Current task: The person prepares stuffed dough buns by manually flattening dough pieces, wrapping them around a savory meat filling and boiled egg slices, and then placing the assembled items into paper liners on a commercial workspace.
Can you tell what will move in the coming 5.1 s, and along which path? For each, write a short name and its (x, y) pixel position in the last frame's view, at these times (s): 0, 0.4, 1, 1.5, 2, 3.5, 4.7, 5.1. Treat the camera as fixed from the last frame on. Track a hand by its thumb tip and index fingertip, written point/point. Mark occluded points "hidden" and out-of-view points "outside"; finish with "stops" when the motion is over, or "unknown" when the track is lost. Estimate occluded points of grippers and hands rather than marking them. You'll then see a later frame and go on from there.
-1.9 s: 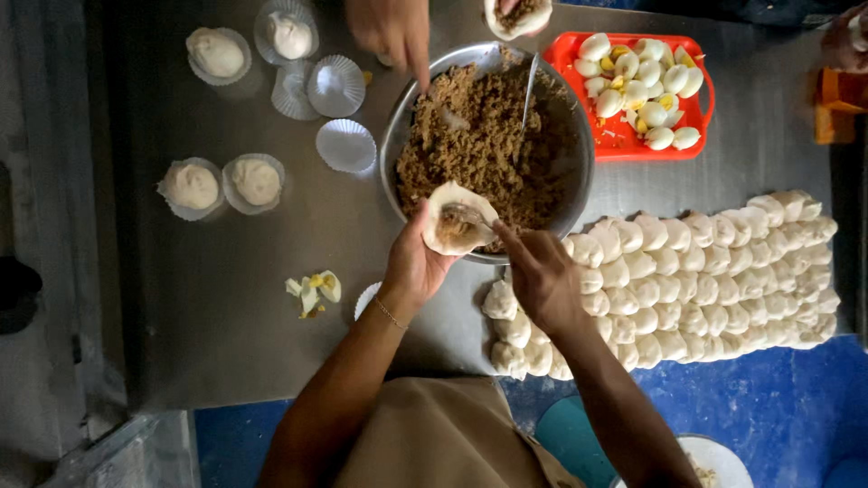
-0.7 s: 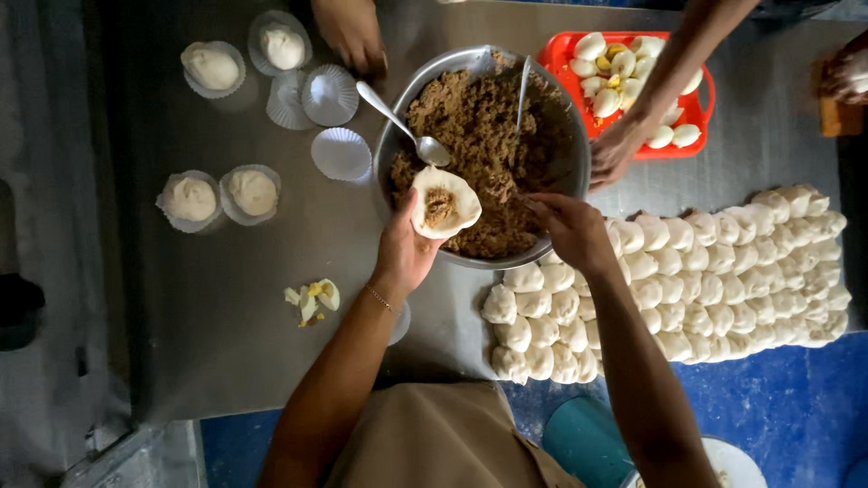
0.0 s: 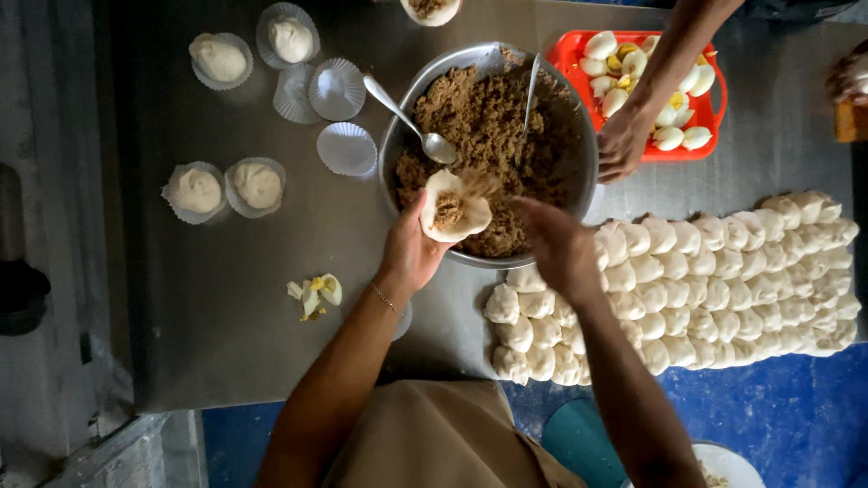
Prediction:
dough bun with meat filling: (454, 207) (453, 209) (437, 169) (400, 159) (195, 306) (212, 326) (237, 316) (229, 320)
spoon with tan handle: (505, 198) (497, 216) (493, 230) (520, 208) stops
boiled egg wedge: (309, 300) (309, 300) (309, 300) (309, 300) (309, 300) (293, 292) (291, 292) (197, 331)
left hand: (420, 191)/(450, 182) (416, 186)/(453, 177) (369, 168)/(426, 145) (325, 162)/(386, 130) (107, 345)/(175, 284) (159, 337)/(197, 307) (200, 316)/(227, 294) (204, 315)/(232, 293)
right hand: (522, 216)/(513, 200) (519, 230)/(505, 206) (512, 249)/(497, 234) (531, 229)/(514, 204) (343, 266)/(339, 261) (309, 284)/(295, 271) (288, 290)/(296, 277) (206, 342)/(200, 320)

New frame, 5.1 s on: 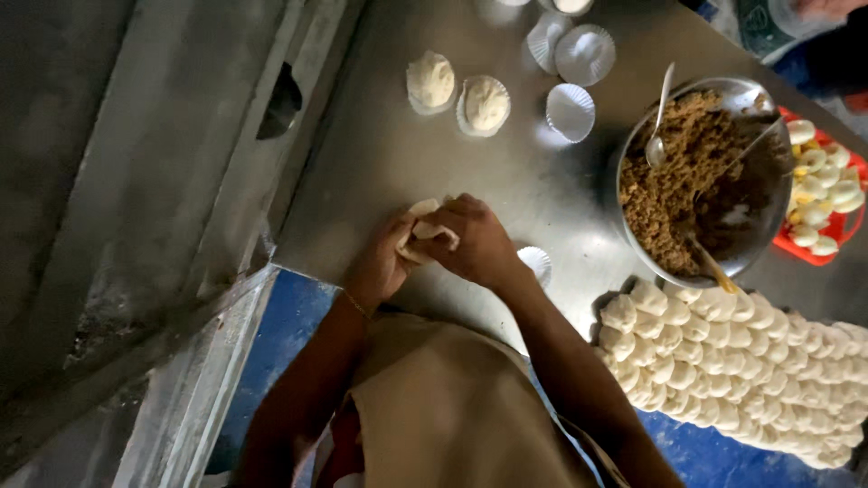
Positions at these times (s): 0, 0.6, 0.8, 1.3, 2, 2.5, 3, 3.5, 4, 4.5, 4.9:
dough bun with meat filling: (420, 230) (415, 229) (424, 222) (420, 225) (473, 237) (573, 266) (651, 303) (663, 303) (662, 307) (659, 312) (642, 301)
boiled egg wedge: (433, 230) (415, 218) (417, 217) (421, 213) (482, 228) (583, 257) (665, 297) (676, 299) (680, 303) (676, 308) (660, 291)
boiled egg piece: (467, 218) (471, 216) (467, 241) (465, 218) (499, 247) (568, 276) (636, 310) (645, 312) (638, 316) (632, 320) (618, 307)
left hand: (407, 216)/(431, 208) (394, 210)/(415, 205) (409, 212)/(427, 207) (410, 214)/(422, 204) (476, 234)/(483, 211) (577, 265)/(579, 237) (668, 309)/(672, 276) (679, 315)/(688, 282) (689, 333)/(694, 297) (679, 334)/(693, 308) (663, 304)/(682, 287)
right hand: (429, 243)/(431, 221) (457, 216)/(459, 201) (447, 235)/(447, 222) (460, 226)/(467, 210) (496, 249)/(502, 233) (614, 285)/(609, 304) (661, 326)/(664, 309) (678, 333)/(703, 307) (675, 329)/(700, 292) (668, 334)/(686, 326) (651, 322)/(667, 307)

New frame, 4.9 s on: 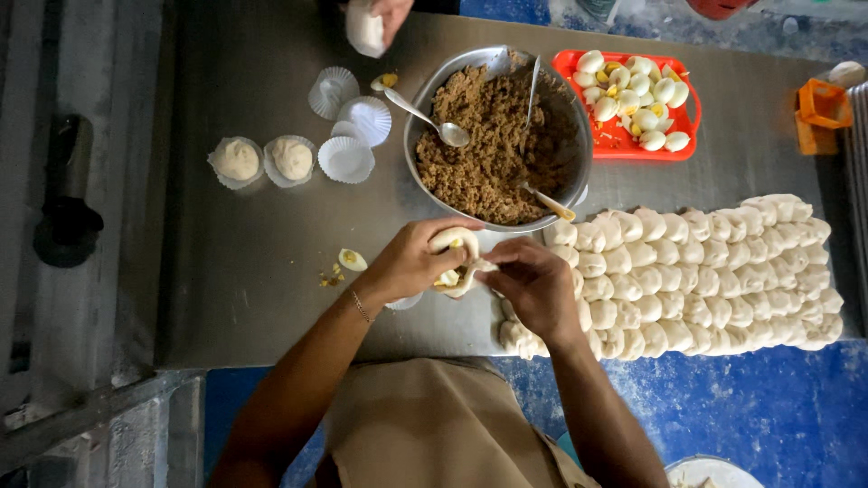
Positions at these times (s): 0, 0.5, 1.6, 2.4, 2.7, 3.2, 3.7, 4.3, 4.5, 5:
dough bun with meat filling: (456, 260) (456, 253) (451, 242) (455, 222) (468, 212) (465, 210) (461, 216) stops
left hand: (467, 255)/(483, 232) (460, 266)/(478, 237) (459, 246)/(469, 224) (463, 231)/(466, 206) (471, 218)/(476, 186) (469, 211)/(477, 184) (468, 210)/(483, 190) (461, 210)/(475, 190) (458, 206)/(464, 174) (461, 206)/(480, 189)
right hand: (481, 277)/(484, 256) (484, 266)/(488, 253) (468, 257)/(476, 241) (482, 237)/(483, 222) (493, 226)/(497, 211) (484, 234)/(491, 209) (481, 229)/(484, 210) (483, 225)/(494, 192) (476, 226)/(480, 207) (477, 221)/(481, 206)

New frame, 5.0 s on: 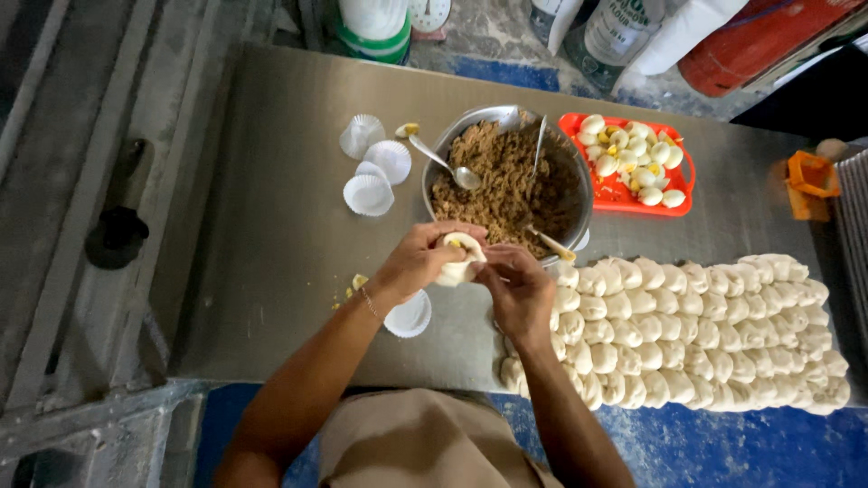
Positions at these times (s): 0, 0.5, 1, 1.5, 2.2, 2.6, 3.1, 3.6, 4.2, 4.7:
dough bun with meat filling: (460, 259) (461, 254) (470, 248) (473, 250) (477, 248) (475, 251) (472, 254) (466, 261) stops
left hand: (463, 252)/(481, 238) (447, 235)/(468, 231) (451, 226)/(479, 222) (454, 207)/(484, 217) (452, 222)/(487, 226) (453, 215)/(494, 226) (443, 213)/(485, 230) (444, 218)/(485, 239) (443, 214)/(490, 233) (454, 209)/(496, 243)
right hand: (478, 266)/(482, 252) (480, 261)/(485, 252) (486, 265)/(507, 228) (484, 270)/(492, 261) (499, 266)/(503, 253) (500, 270)/(508, 254) (486, 277)/(490, 252) (483, 276)/(489, 256) (476, 275)/(489, 250) (484, 278)/(488, 250)

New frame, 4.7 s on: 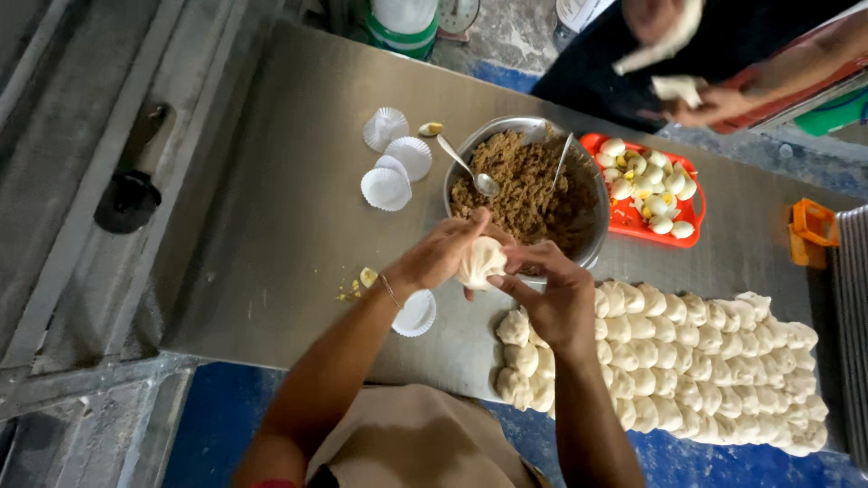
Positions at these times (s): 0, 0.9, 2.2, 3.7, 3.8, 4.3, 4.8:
dough bun with meat filling: (480, 263) (452, 289) (376, 267) (357, 195) stops
white paper liner: (414, 312) (414, 312) (385, 277) (354, 198) stops
plain dough piece: (513, 328) (513, 328) (513, 328) (525, 335) (526, 332) (562, 315) (532, 306)
left hand: (480, 209)/(514, 248) (490, 230)/(498, 278) (388, 281)/(397, 266) (467, 316)/(467, 303) (477, 328)/(479, 315) (553, 336)/(554, 277) (524, 290)/(544, 250)
right hand: (498, 282)/(507, 255) (483, 309)/(483, 280) (375, 286)/(390, 247) (510, 345)/(524, 327) (513, 338)/(520, 321) (576, 324)/(575, 307) (533, 309)/(540, 294)

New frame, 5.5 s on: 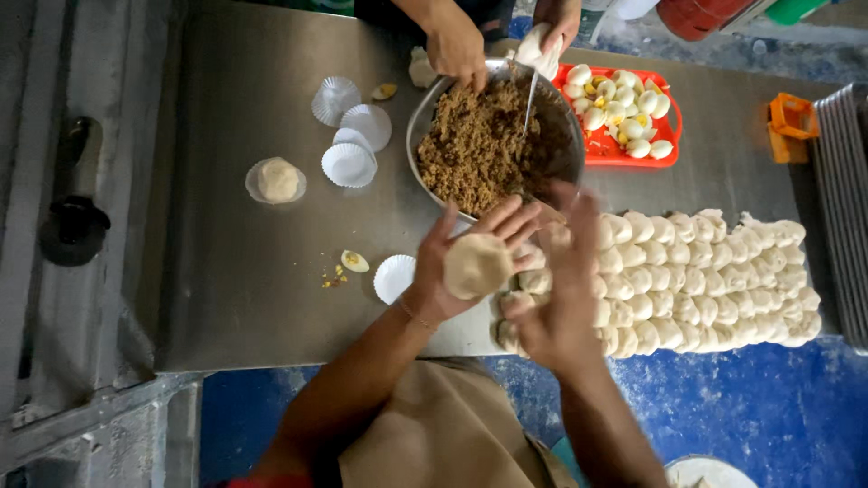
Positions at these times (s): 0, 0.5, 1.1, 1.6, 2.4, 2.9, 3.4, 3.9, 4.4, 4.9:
spoon with tan handle: (541, 204) (541, 204) (541, 204) (541, 204) (541, 204) (541, 204) (541, 204) (531, 211) (545, 202) (522, 209)
plain dough piece: (477, 266) (451, 278) (487, 266) (490, 257) (474, 261) (476, 309) (423, 244) (427, 238) (432, 219) (440, 213)
left hand: (452, 196)/(529, 195) (417, 211)/(501, 214) (443, 303)/(453, 207) (433, 196)/(497, 165) (403, 198)/(496, 176) (489, 305)/(510, 231) (417, 244)/(421, 235) (424, 255)/(425, 240) (431, 241)/(432, 226) (434, 236)/(441, 214)
right hand: (492, 287)/(505, 223) (489, 242)/(476, 181) (455, 306)/(482, 191) (499, 223)/(495, 134) (548, 224)/(535, 205) (474, 297)/(454, 265) (460, 260)/(461, 231) (544, 224)/(537, 209) (550, 213)/(552, 208) (528, 211)/(528, 207)

